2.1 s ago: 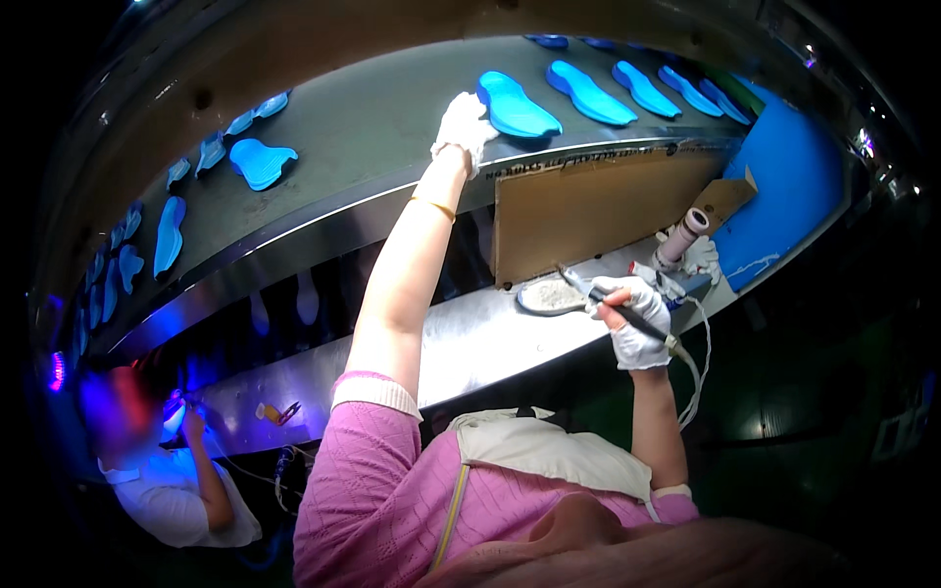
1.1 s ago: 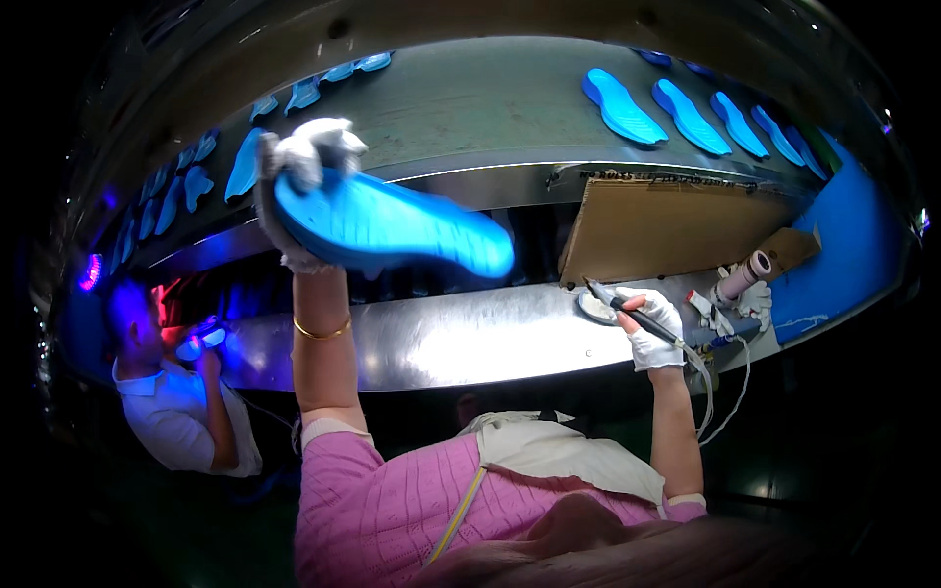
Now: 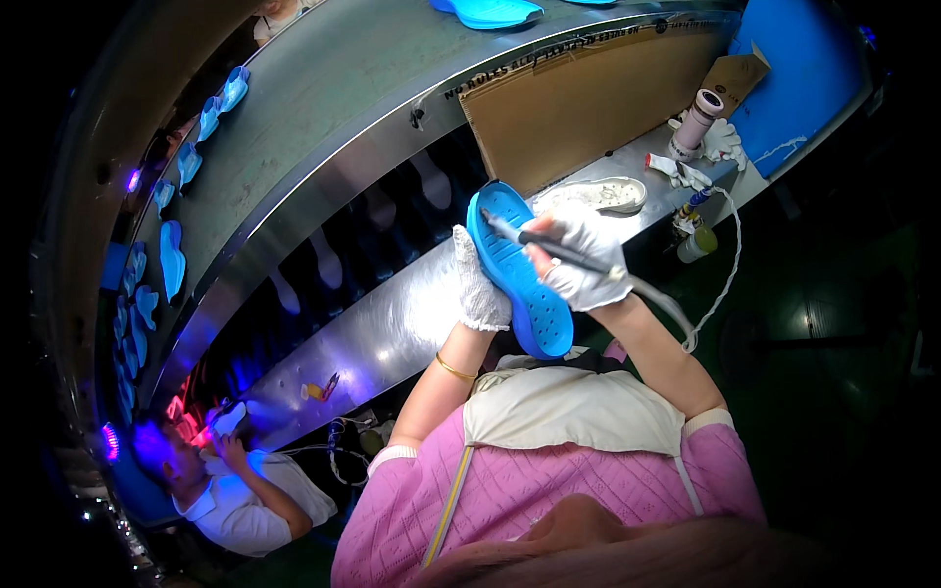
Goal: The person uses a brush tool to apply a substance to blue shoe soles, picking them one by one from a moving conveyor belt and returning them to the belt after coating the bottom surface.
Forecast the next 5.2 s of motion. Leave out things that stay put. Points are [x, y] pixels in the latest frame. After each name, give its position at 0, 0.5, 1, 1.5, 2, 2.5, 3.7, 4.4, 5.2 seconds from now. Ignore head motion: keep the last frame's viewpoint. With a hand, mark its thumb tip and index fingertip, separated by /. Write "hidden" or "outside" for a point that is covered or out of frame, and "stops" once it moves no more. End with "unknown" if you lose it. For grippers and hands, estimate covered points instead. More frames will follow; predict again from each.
black glue brush with hose: [556, 248] [566, 295] [554, 299] [563, 282] [578, 279] [555, 263] [563, 242] [541, 302] [546, 306]
blue shoe sole: [518, 272] [502, 297] [468, 235] [427, 221] [514, 212] [498, 212] [526, 267] [473, 237] [459, 193]
left hand: [450, 229]/[504, 215] [438, 248]/[514, 236] [413, 243]/[502, 206] [367, 253]/[461, 178] [475, 206]/[528, 191] [492, 171]/[507, 183] [477, 232]/[535, 218] [418, 224]/[478, 200] [399, 232]/[467, 181]
right hand: [531, 256]/[534, 235] [541, 302]/[539, 289] [532, 304]/[530, 294] [542, 298]/[544, 288] [562, 305]/[558, 294] [546, 281]/[542, 278] [543, 243]/[546, 229] [524, 308]/[522, 295] [522, 300]/[523, 292]

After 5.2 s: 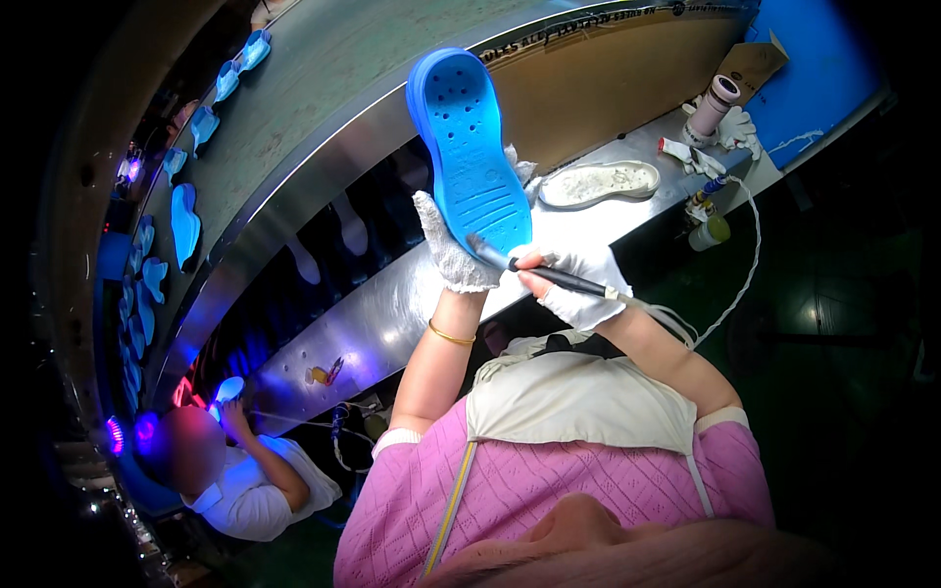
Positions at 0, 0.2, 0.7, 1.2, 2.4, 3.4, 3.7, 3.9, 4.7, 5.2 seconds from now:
black glue brush with hose: [556, 276] [566, 244] [559, 274] [554, 256] [569, 237] [579, 205] [640, 212] [594, 222] [576, 244] [566, 224]
blue shoe sole: [470, 159] [460, 164] [474, 157] [526, 175] [521, 192] [499, 201] [420, 47] outside stops
blue shoe sole: [184, 223] [184, 223] [184, 223] [184, 223] [184, 223] [184, 223] [184, 223] [184, 223] [197, 217] [241, 316]
left hand: [409, 197]/[480, 149] [402, 194]/[470, 146] [403, 171]/[482, 140] [467, 145]/[521, 159] [454, 188]/[524, 173] [450, 195]/[500, 181] [367, 42]/[462, 26] [389, 18]/[376, 7] [220, 235]/[202, 232] [143, 333]/[110, 323]
right hand: [532, 269]/[533, 261] [539, 256]/[535, 250] [535, 290]/[530, 280] [535, 271]/[533, 265] [540, 248]/[543, 237] [573, 213]/[568, 206] [620, 212]/[624, 204] [584, 228]/[588, 220] [558, 251]/[561, 239] [548, 232]/[551, 221]

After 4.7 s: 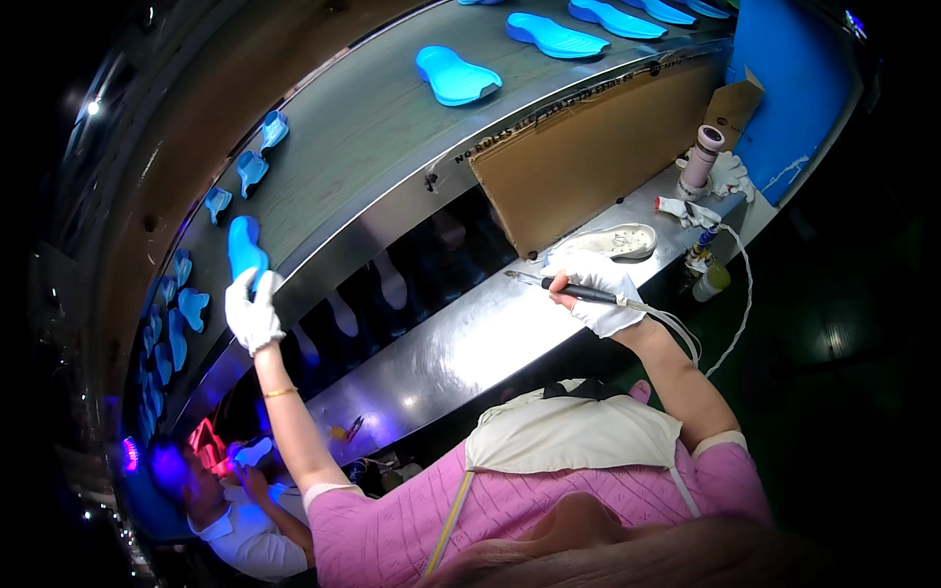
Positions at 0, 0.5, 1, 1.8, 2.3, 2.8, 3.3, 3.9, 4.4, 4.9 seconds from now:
black glue brush with hose: [573, 290] [566, 275] [570, 286] [530, 330] [574, 332] [546, 340] [561, 322] [559, 325] [559, 309] [552, 330]
blue shoe sole: [247, 257] [302, 330] [483, 344] [498, 321] [515, 333] [456, 283] [431, 277] [496, 259] [463, 252] [503, 258]
left hand: [266, 277]/[249, 272] [203, 333]/[173, 317] [420, 292]/[481, 271] [432, 286]/[489, 262] [464, 312]/[524, 301] [402, 298]/[477, 243] [382, 308]/[454, 233] [441, 258]/[512, 231] [400, 261]/[498, 226] [467, 229]/[514, 236]
right hand: [559, 297]/[561, 286] [552, 283]/[553, 273] [550, 290]/[557, 279] [514, 329]/[515, 317] [554, 339]/[556, 329] [534, 351]/[534, 339] [545, 334]/[544, 321] [547, 352]/[544, 339] [539, 327]/[541, 317] [541, 342]/[539, 335]

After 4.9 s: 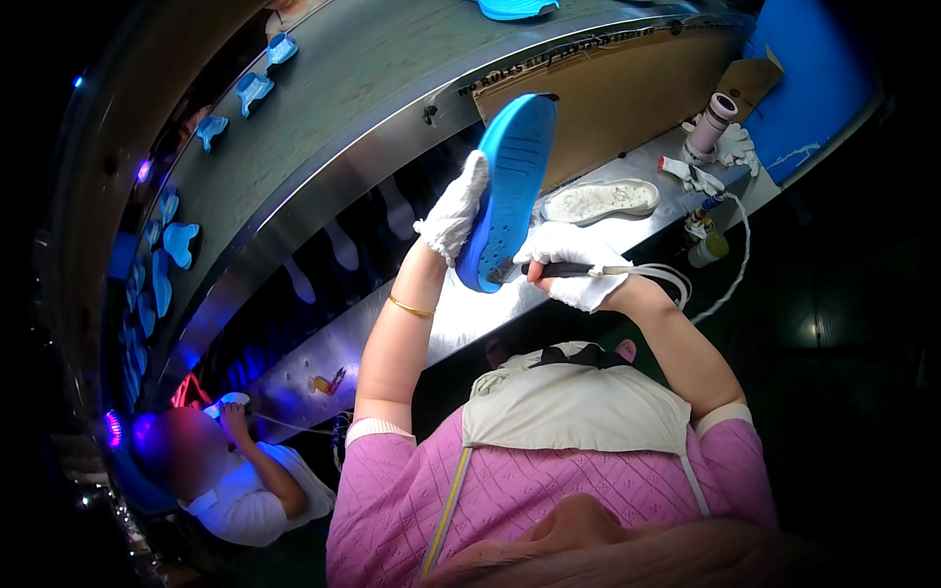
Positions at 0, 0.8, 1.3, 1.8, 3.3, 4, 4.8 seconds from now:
black glue brush with hose: [556, 270] [592, 235] [607, 217] [564, 273] [563, 299] [575, 275] [558, 274]
blue shoe sole: [507, 191] [475, 178] [525, 249] [516, 237] [472, 185] [495, 178] [541, 205]
left hand: [472, 156]/[519, 171] [424, 159]/[486, 153] [482, 220]/[536, 211] [461, 215]/[517, 198] [412, 216]/[486, 172] [433, 175]/[514, 163] [506, 176]/[531, 188]
right hand: [543, 282]/[542, 274] [574, 253]/[577, 244] [575, 216]/[586, 205] [547, 268]/[548, 255] [544, 301]/[543, 295] [549, 287]/[553, 272] [553, 296]/[548, 287]

